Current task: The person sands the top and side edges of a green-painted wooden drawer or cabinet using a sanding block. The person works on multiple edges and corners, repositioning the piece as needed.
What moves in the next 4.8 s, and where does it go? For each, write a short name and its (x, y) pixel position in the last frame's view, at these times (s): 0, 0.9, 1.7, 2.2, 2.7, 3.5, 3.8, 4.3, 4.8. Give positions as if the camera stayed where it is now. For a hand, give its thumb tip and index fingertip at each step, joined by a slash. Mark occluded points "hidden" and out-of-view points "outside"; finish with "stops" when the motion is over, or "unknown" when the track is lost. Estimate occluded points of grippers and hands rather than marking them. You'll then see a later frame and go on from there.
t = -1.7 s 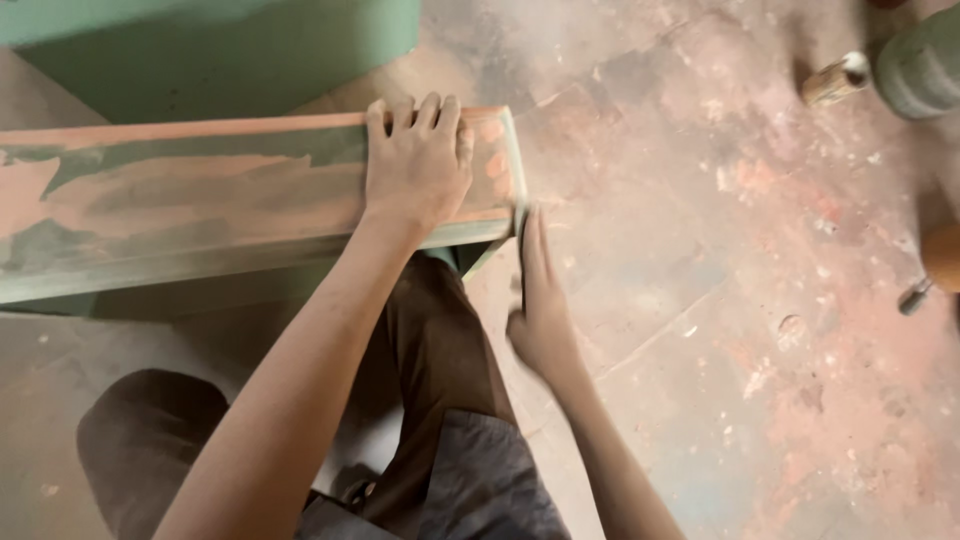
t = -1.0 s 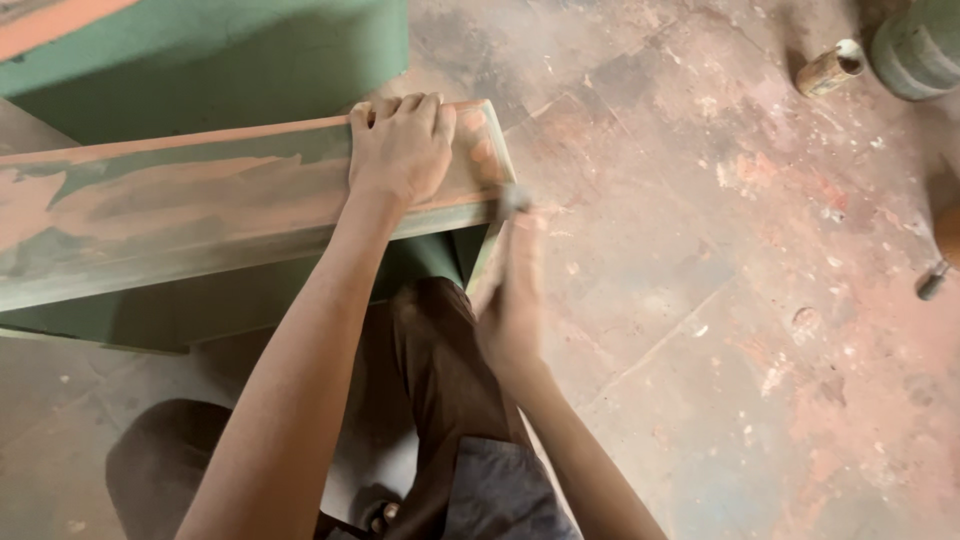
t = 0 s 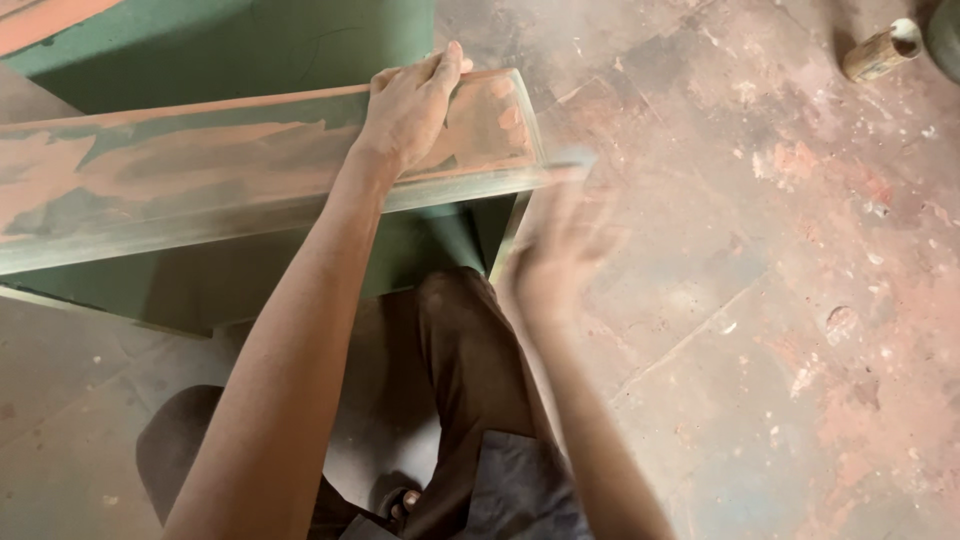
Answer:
green wooden drawer with orange-patched front: (240, 172) (277, 181) (291, 262) (296, 267) (286, 287) (277, 289) (273, 293) (277, 281) (282, 289)
gray sandpaper block: (567, 168) (537, 167) (324, 188) (308, 196) (396, 211) (302, 235) (522, 203) (534, 197) (543, 200)
left hand: (451, 53)/(464, 71) (337, 160)/(309, 109) (142, 235)/(85, 199) (140, 247)/(86, 212) (205, 248)/(176, 218) (195, 250)/(167, 223) (192, 249)/(166, 224) (187, 234)/(165, 210) (182, 242)/(160, 220)
right hand: (546, 240)/(555, 175) (527, 214)/(538, 155) (270, 234)/(291, 160) (253, 254)/(258, 187) (348, 255)/(366, 209) (250, 271)/(266, 215) (457, 218)/(480, 180) (484, 210)/(499, 170) (468, 212)/(494, 172)

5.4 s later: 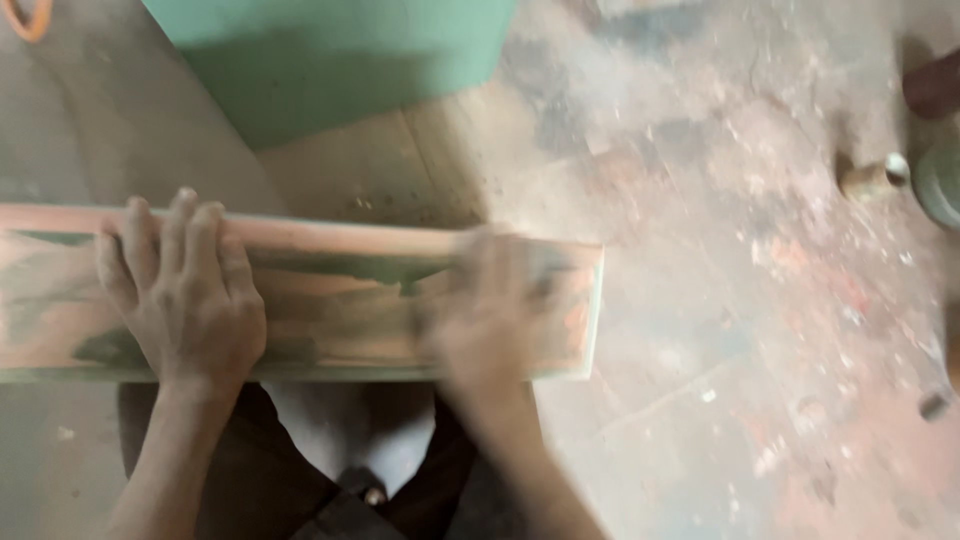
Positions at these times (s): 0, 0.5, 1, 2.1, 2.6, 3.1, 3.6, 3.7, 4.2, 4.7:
green wooden drawer with orange-patched front: (285, 300) (286, 291) (285, 294) (288, 310) (287, 322) (292, 312) (285, 330) (285, 328) (279, 328) (284, 313)
gray sandpaper block: (510, 267) (562, 261) (521, 261) (542, 261) (501, 284) (524, 268) (561, 274) (509, 282) (498, 283) (549, 256)
left hand: (228, 241)/(216, 216) (432, 273)/(449, 229) (529, 315)/(530, 245) (593, 302)/(586, 245) (548, 319)/(551, 264) (588, 308)/(584, 287) (615, 316)/(609, 277) (547, 320)/(547, 310) (554, 332)/(556, 275) (614, 310)/(608, 252)
right hand: (431, 278)/(473, 236) (504, 286)/(537, 233) (541, 301)/(628, 278) (588, 307)/(571, 311) (588, 317)/(566, 334) (591, 313)/(572, 327) (598, 317)/(572, 324) (595, 316)/(573, 336) (597, 305)/(572, 318) (597, 307)/(570, 316)

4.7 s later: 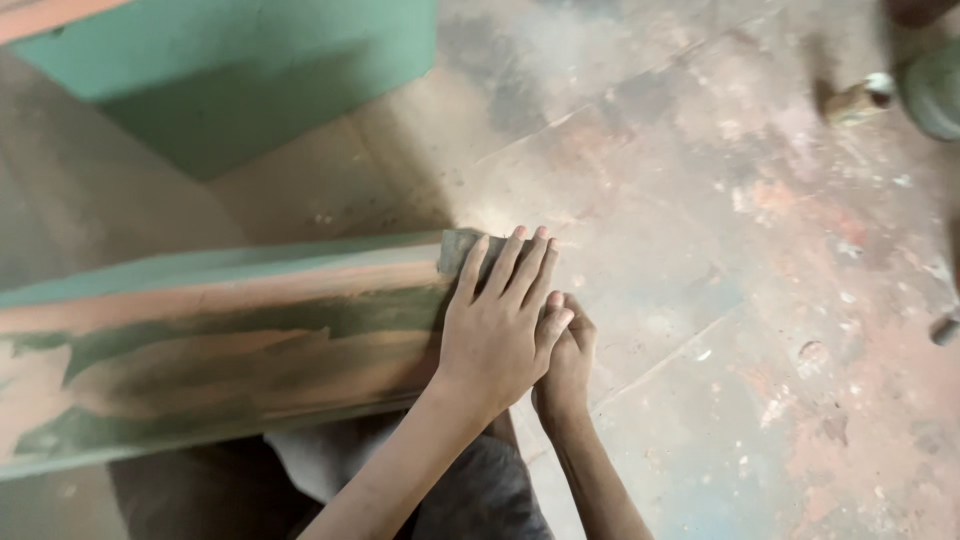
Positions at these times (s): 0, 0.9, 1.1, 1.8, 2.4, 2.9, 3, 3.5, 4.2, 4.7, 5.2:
green wooden drawer with orange-patched front: (225, 353) (224, 355) (220, 355) (230, 357) (234, 356) (236, 357) (240, 359) (242, 362) (252, 343) (262, 350) (296, 340)
gray sandpaper block: (489, 256) (445, 280) (514, 269) (466, 279) (462, 278) (457, 279) (505, 258) (512, 271) (257, 312) (374, 297) (393, 289)
left hand: (563, 303)/(550, 244) (516, 320)/(506, 278) (591, 317)/(569, 259) (549, 312)/(516, 251) (555, 326)/(520, 258) (553, 326)/(519, 277) (605, 307)/(568, 238) (593, 321)/(560, 248) (376, 309)/(343, 265) (452, 303)/(413, 289) (441, 332)/(419, 279)
right hand: (555, 298)/(530, 311) (563, 300)/(540, 321) (541, 313)/(547, 304) (557, 296)/(541, 328) (568, 307)/(542, 341) (566, 312)/(553, 326) (535, 331)/(557, 309) (571, 305)/(548, 327) (586, 295)/(552, 316) (524, 269)/(544, 245) (532, 237)/(520, 245)

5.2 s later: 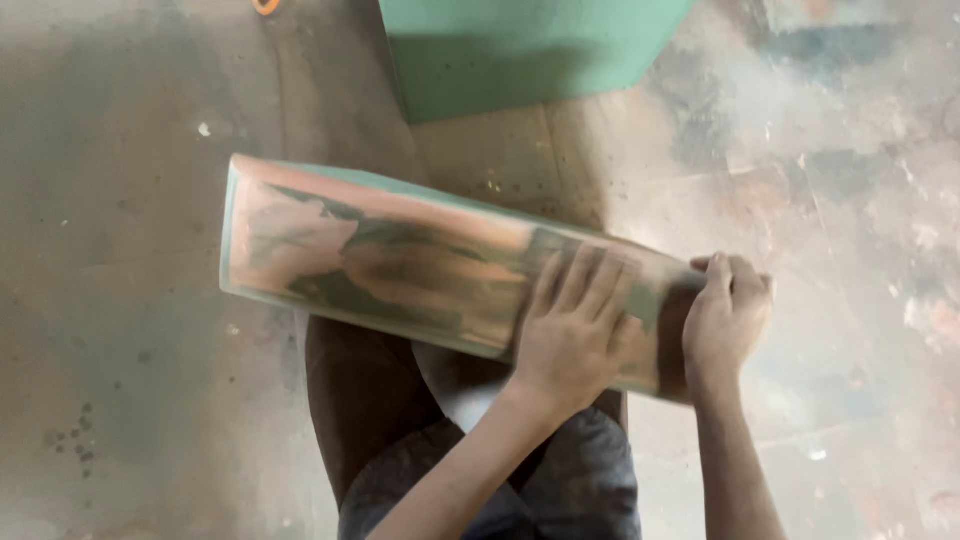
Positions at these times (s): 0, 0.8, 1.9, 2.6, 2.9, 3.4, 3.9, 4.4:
green wooden drawer with orange-patched front: (458, 274) (452, 254) (453, 252) (469, 247) (455, 240) (465, 241) (453, 258) (452, 287)
gray sandpaper block: (578, 260) (357, 176) (533, 205) (433, 164) (529, 193) (511, 197) (525, 218) (481, 248)
left hand: (605, 313)/(607, 259) (426, 195)/(399, 140) (613, 252)/(591, 203) (486, 211)/(470, 155) (580, 230)/(564, 184) (566, 245)/(547, 198) (553, 259)/(531, 213) (548, 313)/(512, 243)
right hand: (718, 260)/(696, 265) (726, 237)/(701, 248) (761, 228)/(697, 248) (764, 211)/(702, 238) (748, 218)/(692, 242) (764, 214)/(703, 242) (740, 240)/(691, 258) (707, 272)/(687, 283)

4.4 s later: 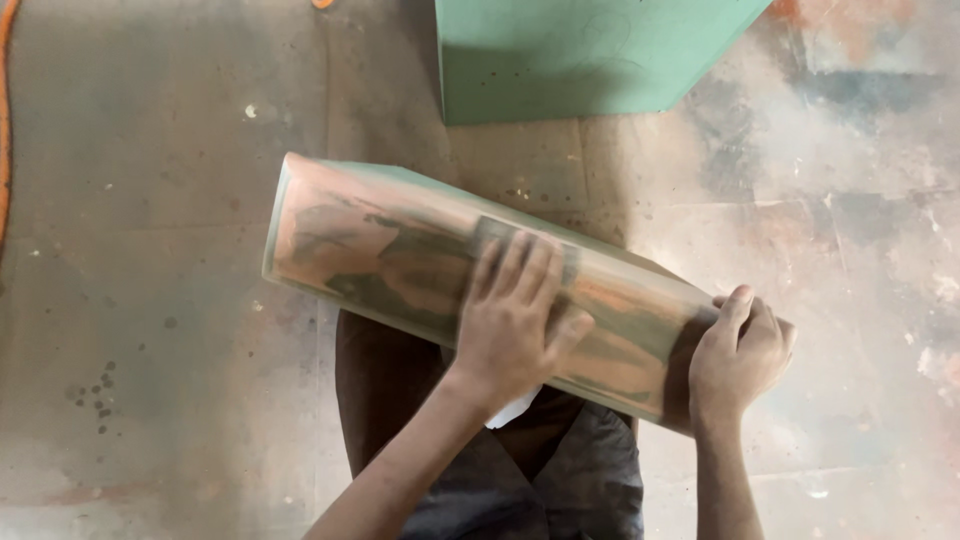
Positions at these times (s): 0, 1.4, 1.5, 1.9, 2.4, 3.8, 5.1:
green wooden drawer with orange-patched front: (487, 288) (482, 286) (479, 289) (478, 288) (481, 285) (486, 263) (491, 246)
gray sandpaper block: (525, 251) (472, 233) (546, 261) (562, 269) (573, 262) (578, 235) (516, 188)
left hand: (584, 318)/(555, 248) (554, 293)/(527, 232) (575, 310)/(568, 248) (615, 312)/(599, 258) (629, 335)/(599, 261) (618, 270)/(611, 225) (545, 231)/(536, 181)
right hand: (741, 294)/(718, 305) (728, 299)/(719, 319) (727, 298)/(720, 316) (730, 292)/(719, 308) (738, 283)/(720, 298) (825, 294)/(750, 279) (805, 282)/(787, 264)

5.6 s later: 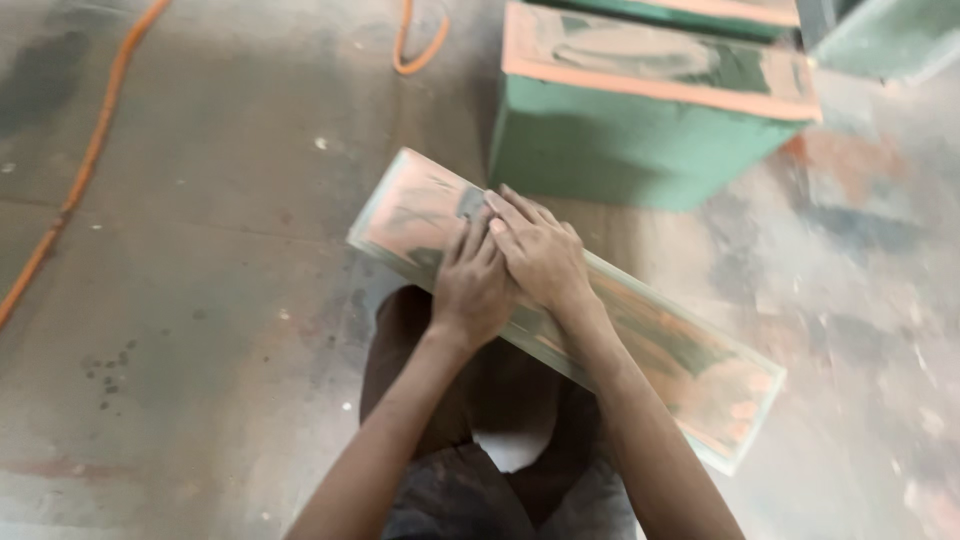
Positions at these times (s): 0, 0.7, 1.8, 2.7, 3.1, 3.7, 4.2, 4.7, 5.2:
green wooden drawer with orange-patched front: (562, 307) (541, 351) (527, 340) (535, 331) (533, 329) (539, 326) (545, 329) (541, 327) (556, 347)
gray sandpaper block: (483, 210) (445, 251) (493, 269) (469, 246) (482, 260) (418, 209) (429, 204) (416, 201) (451, 230)
left hand: (521, 265)/(508, 219) (367, 210)/(371, 238) (318, 210)/(368, 247) (303, 213)/(376, 236) (305, 202)/(379, 229) (307, 197)/(378, 226) (318, 196)/(383, 225) (314, 198)/(354, 197) (322, 209)/(363, 206)
right hand: (501, 227)/(497, 191) (431, 291)/(428, 251) (460, 287)/(474, 250) (423, 283)/(445, 228) (429, 282)/(451, 229) (378, 227)/(396, 190) (391, 228)/(410, 185) (375, 218)/(392, 172) (405, 249)/(417, 206)

